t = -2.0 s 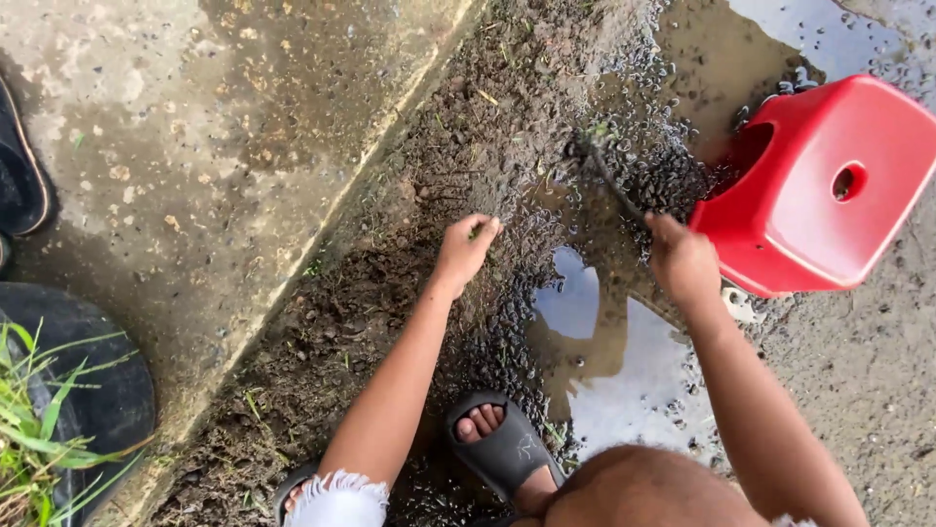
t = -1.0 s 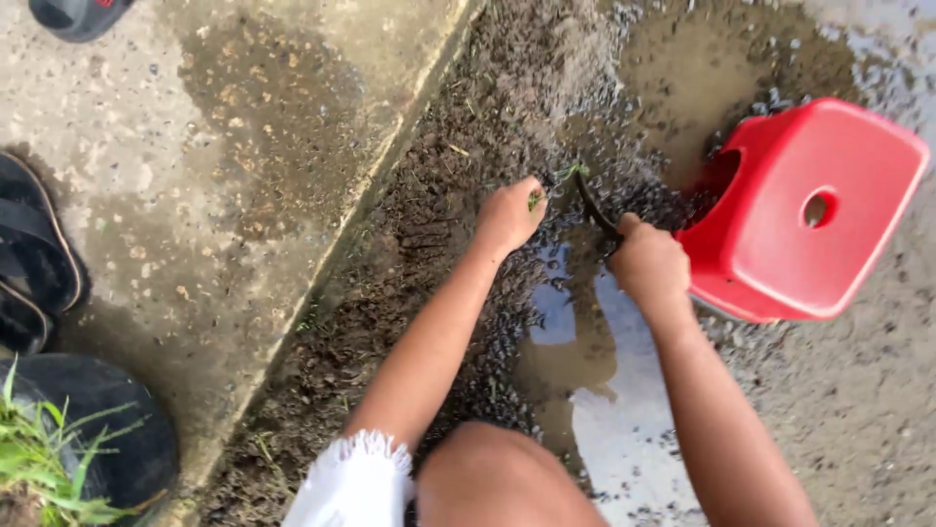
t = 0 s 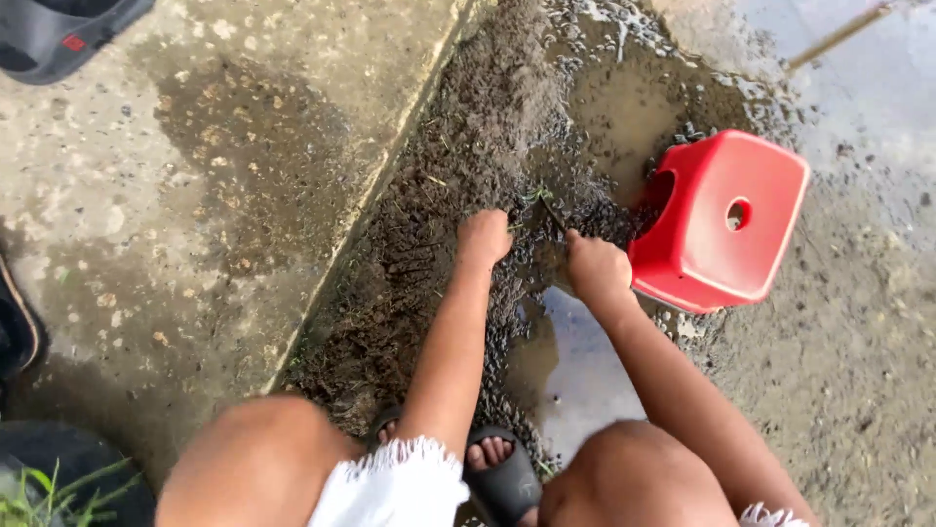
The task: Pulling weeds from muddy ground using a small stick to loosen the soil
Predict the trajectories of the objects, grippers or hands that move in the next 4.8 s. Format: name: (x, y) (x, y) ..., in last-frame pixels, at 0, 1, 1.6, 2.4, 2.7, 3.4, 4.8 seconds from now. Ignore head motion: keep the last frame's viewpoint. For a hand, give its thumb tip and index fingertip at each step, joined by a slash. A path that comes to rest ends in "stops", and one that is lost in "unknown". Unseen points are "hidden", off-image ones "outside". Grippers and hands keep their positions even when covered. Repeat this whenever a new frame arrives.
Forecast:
curved dark metal blade: (560, 222) (562, 250) (576, 245) (565, 241) (570, 247) (563, 240) (586, 244)
small bunch of green weeds: (512, 228) (518, 207) (543, 199) (526, 178) (529, 185) (531, 190) (531, 177)
left hand: (507, 237)/(500, 237) (514, 215)/(511, 193) (541, 213)/(539, 189) (534, 179)/(535, 177) (528, 189)/(532, 183) (533, 192)/(534, 189) (542, 178)/(544, 175)
right hand: (577, 253)/(570, 245) (599, 281)/(587, 268) (616, 272)/(603, 262) (596, 257)/(582, 251) (608, 268)/(595, 261) (594, 257)/(579, 250) (621, 271)/(609, 260)

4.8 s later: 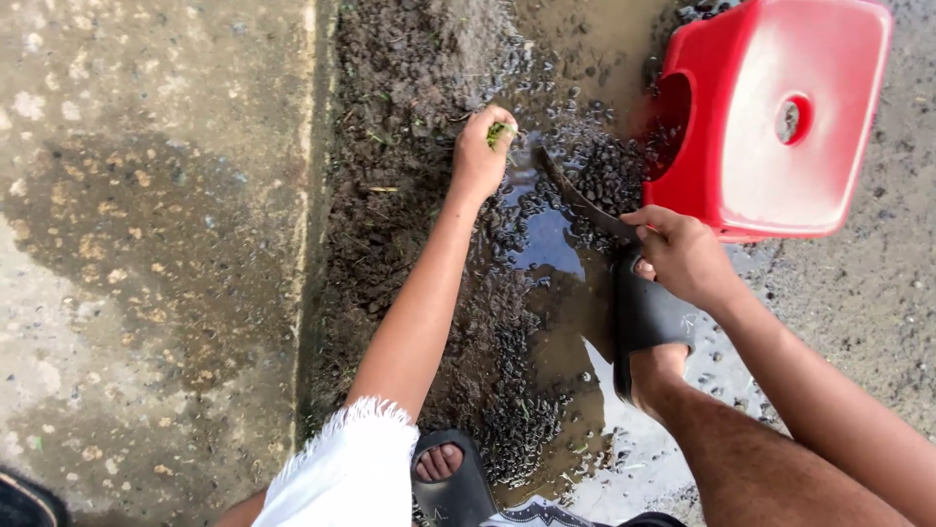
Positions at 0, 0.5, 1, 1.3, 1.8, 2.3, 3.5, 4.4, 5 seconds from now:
curved dark metal blade: (589, 211) (561, 213) (575, 215) (585, 225) (579, 207) (547, 210) (558, 227) (554, 240) (561, 235)
small bunch of green weeds: (497, 133) (423, 154) (465, 158) (496, 153) (453, 141) (400, 163) (458, 219) (479, 228) (464, 203)
left hand: (512, 130)/(514, 126) (443, 149)/(449, 145) (482, 165)/(477, 158) (504, 163)/(501, 151) (460, 139)/(465, 138) (404, 173)/(402, 167) (459, 225)/(466, 210) (470, 230)/(485, 222) (472, 204)/(475, 205)
right hand: (641, 238)/(623, 224) (620, 236)/(600, 226) (630, 241)/(612, 226) (642, 250)/(622, 235) (637, 237)/(616, 221) (608, 237)/(588, 225) (618, 254)/(599, 240) (617, 269)/(600, 255) (626, 264)/(605, 251)

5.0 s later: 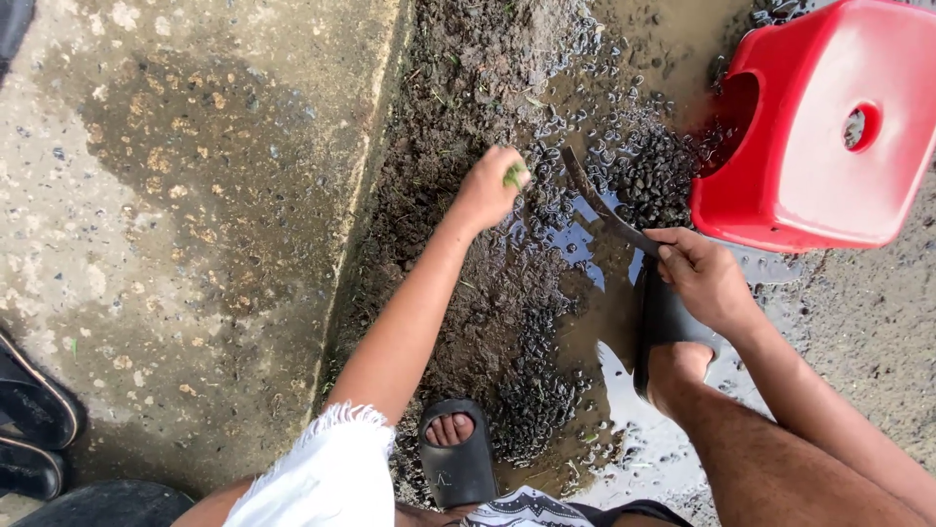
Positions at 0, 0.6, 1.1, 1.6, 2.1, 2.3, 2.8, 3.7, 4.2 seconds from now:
curved dark metal blade: (607, 215) (615, 213) (616, 209) (622, 214) (620, 218) (620, 217) (615, 214) (593, 208) (582, 176)
small bunch of green weeds: (513, 174) (511, 170) (508, 140) (520, 141) (547, 187) (555, 200) (504, 148) (455, 132) (455, 129)
left hand: (521, 177)/(524, 178) (518, 192)/(508, 168) (519, 150)/(518, 146) (533, 146)/(533, 145) (545, 190)/(554, 186) (548, 206)/(560, 196) (519, 158)/(515, 149) (467, 137)/(464, 132) (466, 137)/(468, 129)
right hand: (670, 251)/(649, 235) (672, 248)/(654, 233) (674, 246)/(657, 230) (681, 250)/(664, 233) (679, 254)/(660, 235) (680, 256)/(662, 237) (674, 250)/(655, 233) (653, 239)/(634, 224) (615, 203)/(599, 188)

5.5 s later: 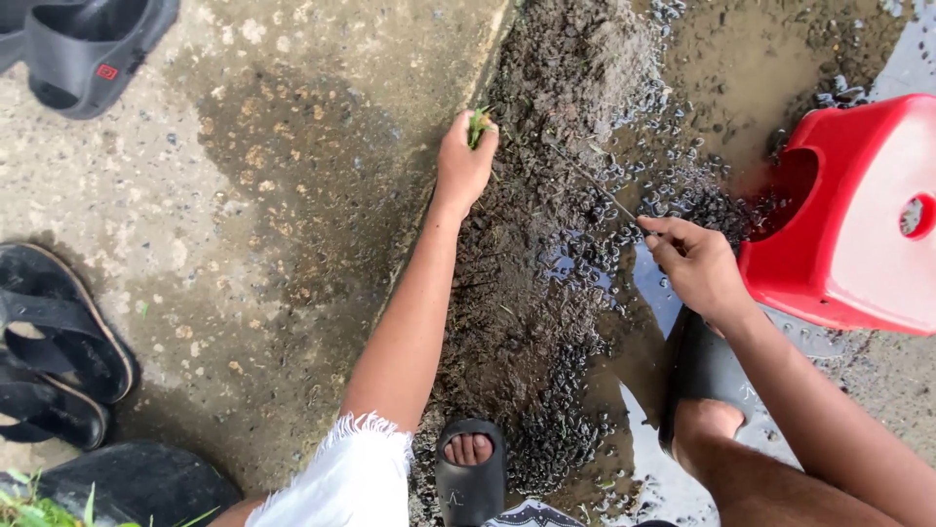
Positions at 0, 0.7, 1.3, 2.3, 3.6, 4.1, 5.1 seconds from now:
curved dark metal blade: (614, 202) (597, 239) (564, 244) (559, 234) (653, 269) (622, 276) (570, 294)
small bunch of green weeds: (477, 127) (495, 221) (488, 219) (489, 220) (516, 206) (538, 228) (430, 286)
left hand: (496, 129)/(494, 124) (500, 245)/(490, 227) (488, 229)/(492, 223) (481, 225)/(479, 230) (511, 222)/(497, 237) (535, 241)/(519, 254) (450, 292)/(472, 303)
right hand: (655, 246)/(644, 226) (635, 272)/(621, 256) (610, 278)/(597, 270) (605, 271)/(591, 261) (700, 334)/(698, 306) (659, 336)/(654, 315) (619, 300)/(552, 288)

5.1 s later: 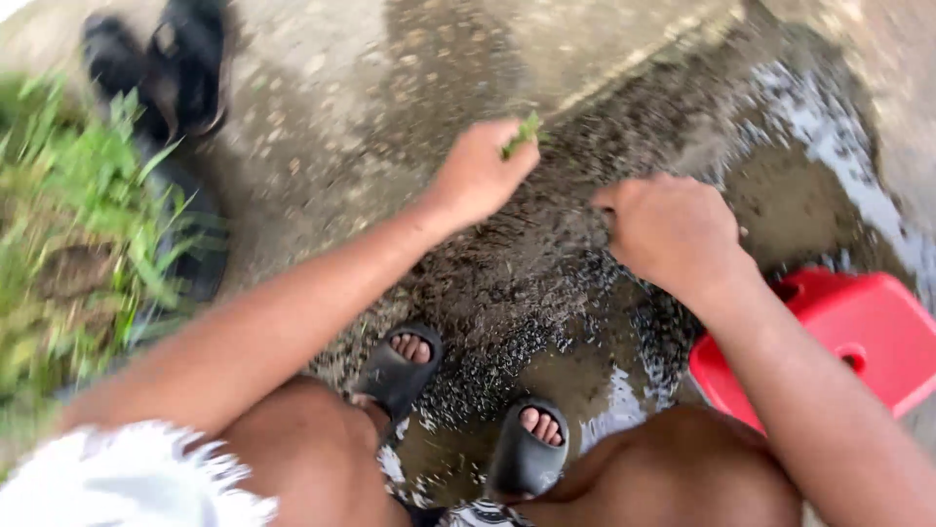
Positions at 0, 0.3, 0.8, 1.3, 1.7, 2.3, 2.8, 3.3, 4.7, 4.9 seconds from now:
curved dark metal blade: (600, 209) (451, 196) (282, 216) (130, 278) (168, 290) (205, 292) (116, 313) (182, 313) (273, 437) (292, 431)
small bunch of green weeds: (522, 135) (375, 132) (154, 239) hidden hidden hidden hidden hidden hidden hidden
left hand: (532, 147)/(538, 167) (386, 138)/(390, 174) (159, 243)/(176, 258) (138, 321)/(66, 273) (90, 338)/(60, 282) (177, 338)/(117, 289) (123, 355)/(86, 293) (111, 412)/(100, 351) (154, 374)/(109, 369) (174, 398)/(110, 410)
right hand: (633, 224)/(588, 205) (491, 216)/(466, 201) (350, 258)/(326, 231) (187, 307)/(176, 286) (219, 329)/(201, 300) (250, 308)/(231, 293) (161, 325)/(146, 307) (221, 327)/(209, 302) (302, 483)/(296, 450) (327, 478)/(314, 446)

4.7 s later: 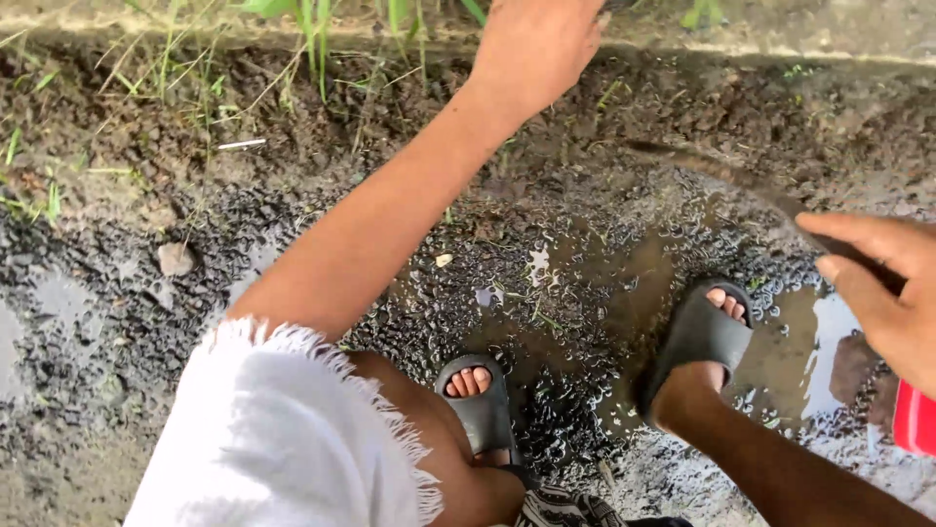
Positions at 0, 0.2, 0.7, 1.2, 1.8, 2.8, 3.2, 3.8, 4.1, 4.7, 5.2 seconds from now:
curved dark metal blade: (753, 187) (760, 195) (630, 171) (449, 92) (458, 72) (444, 89) (437, 104) (348, 159) (324, 142) (317, 98) (331, 112)
left hand: (598, 21)/outside (556, 73)/(572, 24) (385, 171)/(395, 168) (377, 103)/(355, 95) (385, 85)/(380, 88) (308, 97)/(266, 83) (240, 126)/(254, 114) (251, 159)/(248, 157) (236, 251)/(224, 233) (181, 203)/(193, 221) (221, 167)/(239, 168)
right hand: (820, 254)/(800, 216) (828, 265)/(808, 225) (701, 216)/(678, 180) (497, 136)/(479, 114) (492, 91)/(478, 88) (471, 108)/(456, 94) (470, 128)/(455, 112) (385, 188)/(367, 165) (373, 165)/(360, 151) (372, 120)/(351, 111) (385, 126)/(366, 117)

